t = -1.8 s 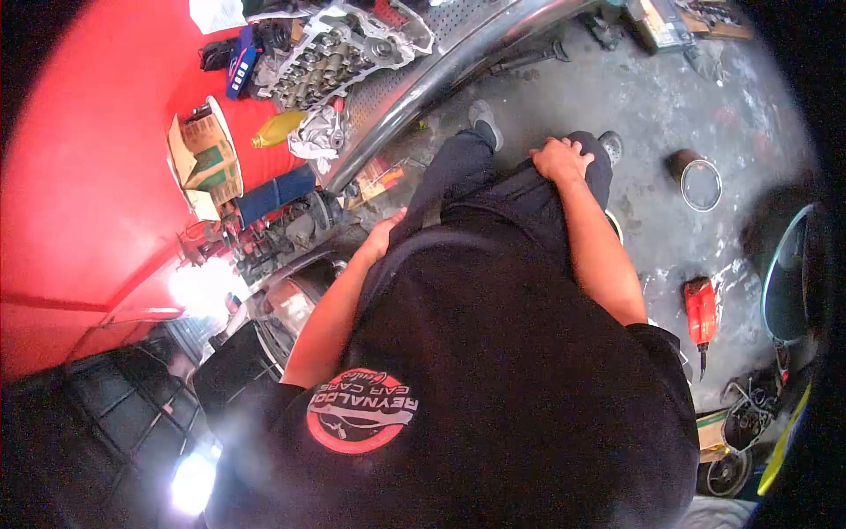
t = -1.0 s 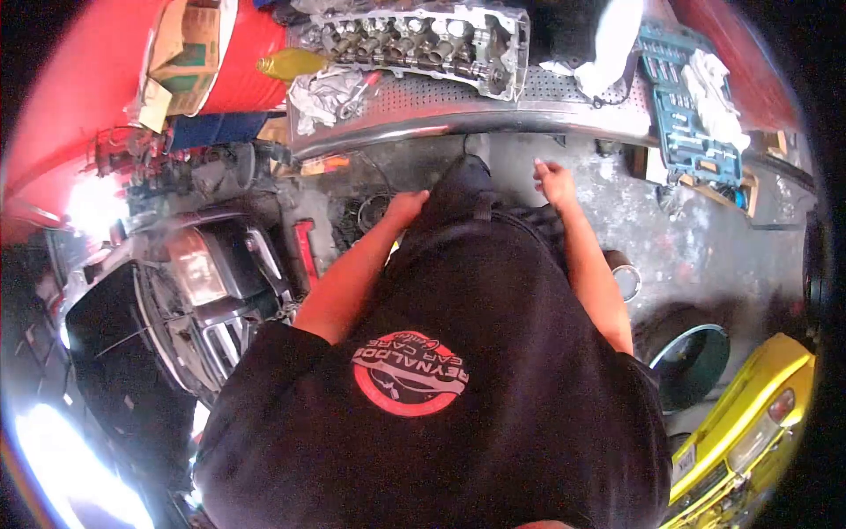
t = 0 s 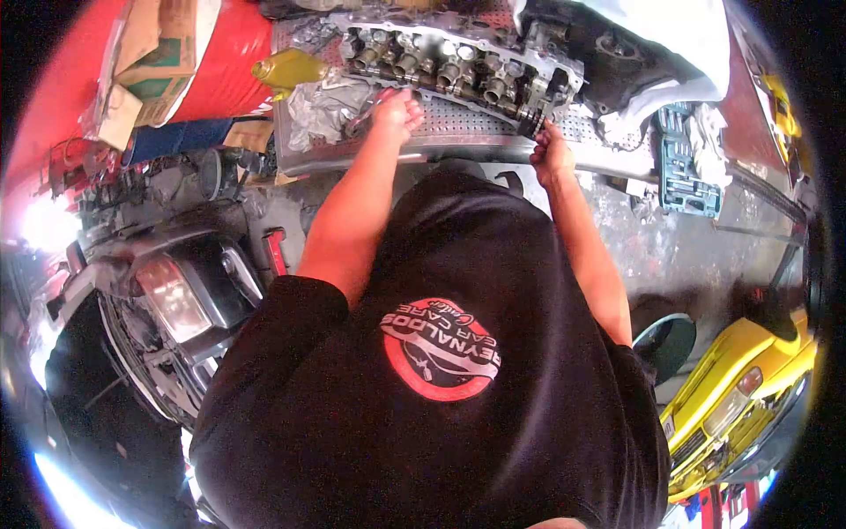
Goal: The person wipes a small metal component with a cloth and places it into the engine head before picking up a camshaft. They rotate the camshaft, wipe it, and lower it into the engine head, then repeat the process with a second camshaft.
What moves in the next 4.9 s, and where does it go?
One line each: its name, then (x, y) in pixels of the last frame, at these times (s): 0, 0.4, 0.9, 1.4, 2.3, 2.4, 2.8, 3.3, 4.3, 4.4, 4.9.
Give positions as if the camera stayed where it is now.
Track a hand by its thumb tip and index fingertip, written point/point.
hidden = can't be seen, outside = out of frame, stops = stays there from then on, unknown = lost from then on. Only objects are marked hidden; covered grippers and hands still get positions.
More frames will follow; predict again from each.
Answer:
steel camshaft with sprocket: (443, 90) (446, 93) (442, 92) (450, 95) (461, 92) (460, 90) (456, 80) (449, 87) stops
left hand: (407, 89)/(412, 97) (394, 76)/(395, 82) (386, 68)/(388, 75) (383, 72)/(387, 76) (517, 240)/(487, 227) (513, 231)/(483, 219) (513, 221)/(485, 218) (517, 231)/(491, 238) unknown
right hand: (547, 119)/(538, 129) (548, 119)/(543, 133) (547, 122)/(544, 133) (546, 132)/(544, 136) (553, 130)/(544, 106) (550, 128)/(541, 107) stops

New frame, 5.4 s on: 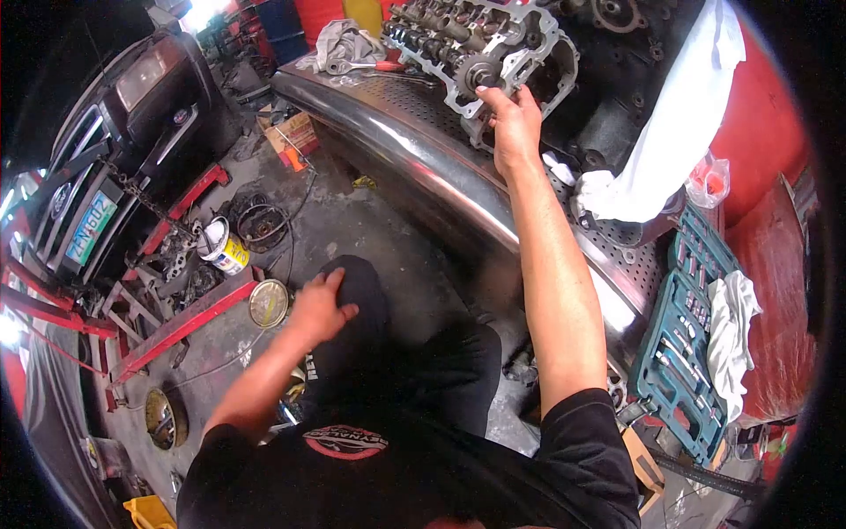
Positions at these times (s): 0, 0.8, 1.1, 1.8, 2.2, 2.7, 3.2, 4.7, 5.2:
steel camshaft with sprocket: (426, 45) (415, 40) (405, 31) (413, 35) (414, 38) (412, 36) (427, 51) (426, 42) (438, 47)
right hand: (483, 91)/(493, 82) (481, 95)/(491, 86) (485, 106)/(501, 82) (485, 94)/(499, 73) (481, 79)/(495, 77) (478, 74)/(495, 70) (492, 82)/(506, 83) (556, 105)/(569, 111) (554, 109)/(562, 112)

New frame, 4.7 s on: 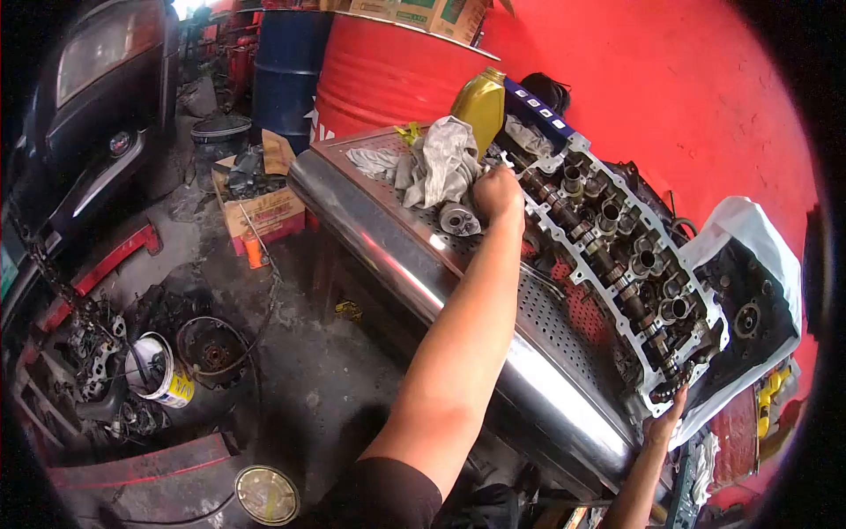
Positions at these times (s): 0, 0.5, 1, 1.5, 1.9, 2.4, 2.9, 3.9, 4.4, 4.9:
steel camshaft with sprocket: (592, 251) (605, 268) (606, 276) (612, 278) (613, 285) (490, 317) (539, 336) (626, 299) stops
left hand: (502, 165)/(511, 174) (530, 173)/(522, 187) (532, 175)/(522, 171) (541, 167)/(520, 168) (548, 159)/(539, 163) (556, 174)/(535, 140) (552, 180)/(527, 170) (552, 177)/(544, 186) (545, 167)/(537, 179) (542, 167)/(534, 179)
right hand: (684, 386)/(677, 374) (682, 388)/(671, 373) (678, 385)/(669, 374) (679, 384)/(665, 384) (681, 380)/(677, 370) (607, 457)/(632, 437) (522, 471)/(536, 444) (676, 404)/(691, 378) (673, 399)/(685, 373) (678, 399)/(699, 370)

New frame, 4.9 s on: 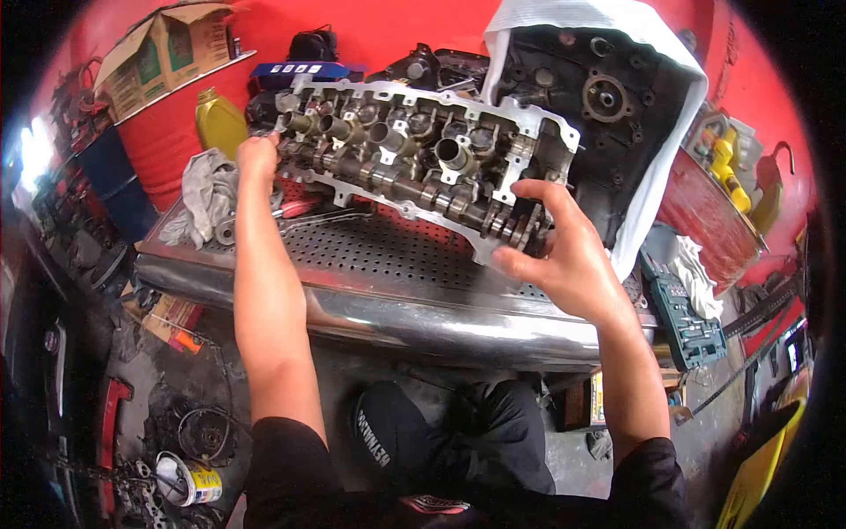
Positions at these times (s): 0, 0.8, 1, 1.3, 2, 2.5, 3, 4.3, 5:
steel camshaft with sprocket: (390, 183) (393, 179) (387, 181) (388, 181) (384, 177) (380, 177) (380, 176) (421, 185) (375, 175)
left hand: (276, 131)/(276, 145) (276, 131)/(272, 148) (271, 134)/(270, 148) (267, 135)/(267, 148) (271, 137)/(273, 145) (273, 137)/(272, 147) (276, 136)/(274, 146) (401, 186)/(411, 168) (388, 188)/(400, 169)
right hand: (509, 250)/(526, 198) (528, 225)/(529, 220) (529, 225)/(529, 216) (530, 226)/(533, 213) (508, 226)/(553, 202) (511, 228)/(545, 200) (518, 222)/(534, 210) (512, 239)/(565, 205) (508, 231)/(533, 207)

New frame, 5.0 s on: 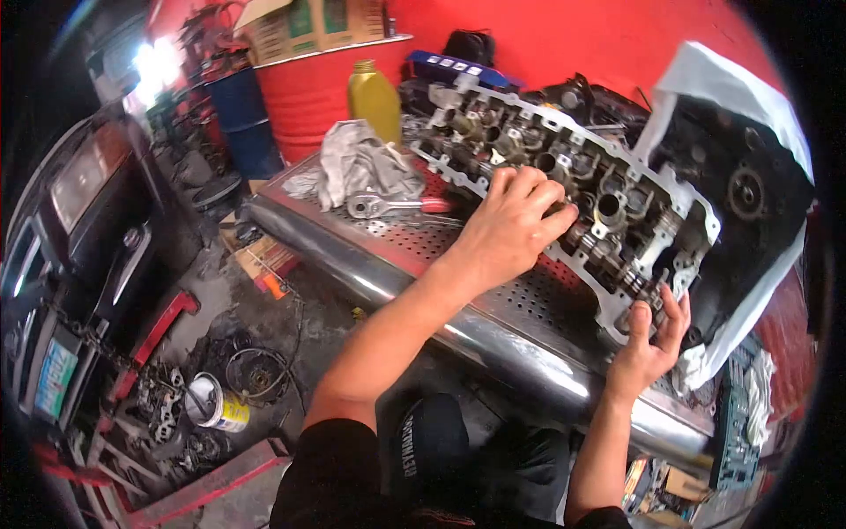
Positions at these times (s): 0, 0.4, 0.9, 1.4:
left hand: (545, 224)/(562, 210) (425, 136)/(419, 138) (431, 132)/(435, 132) (432, 135)/(437, 129)

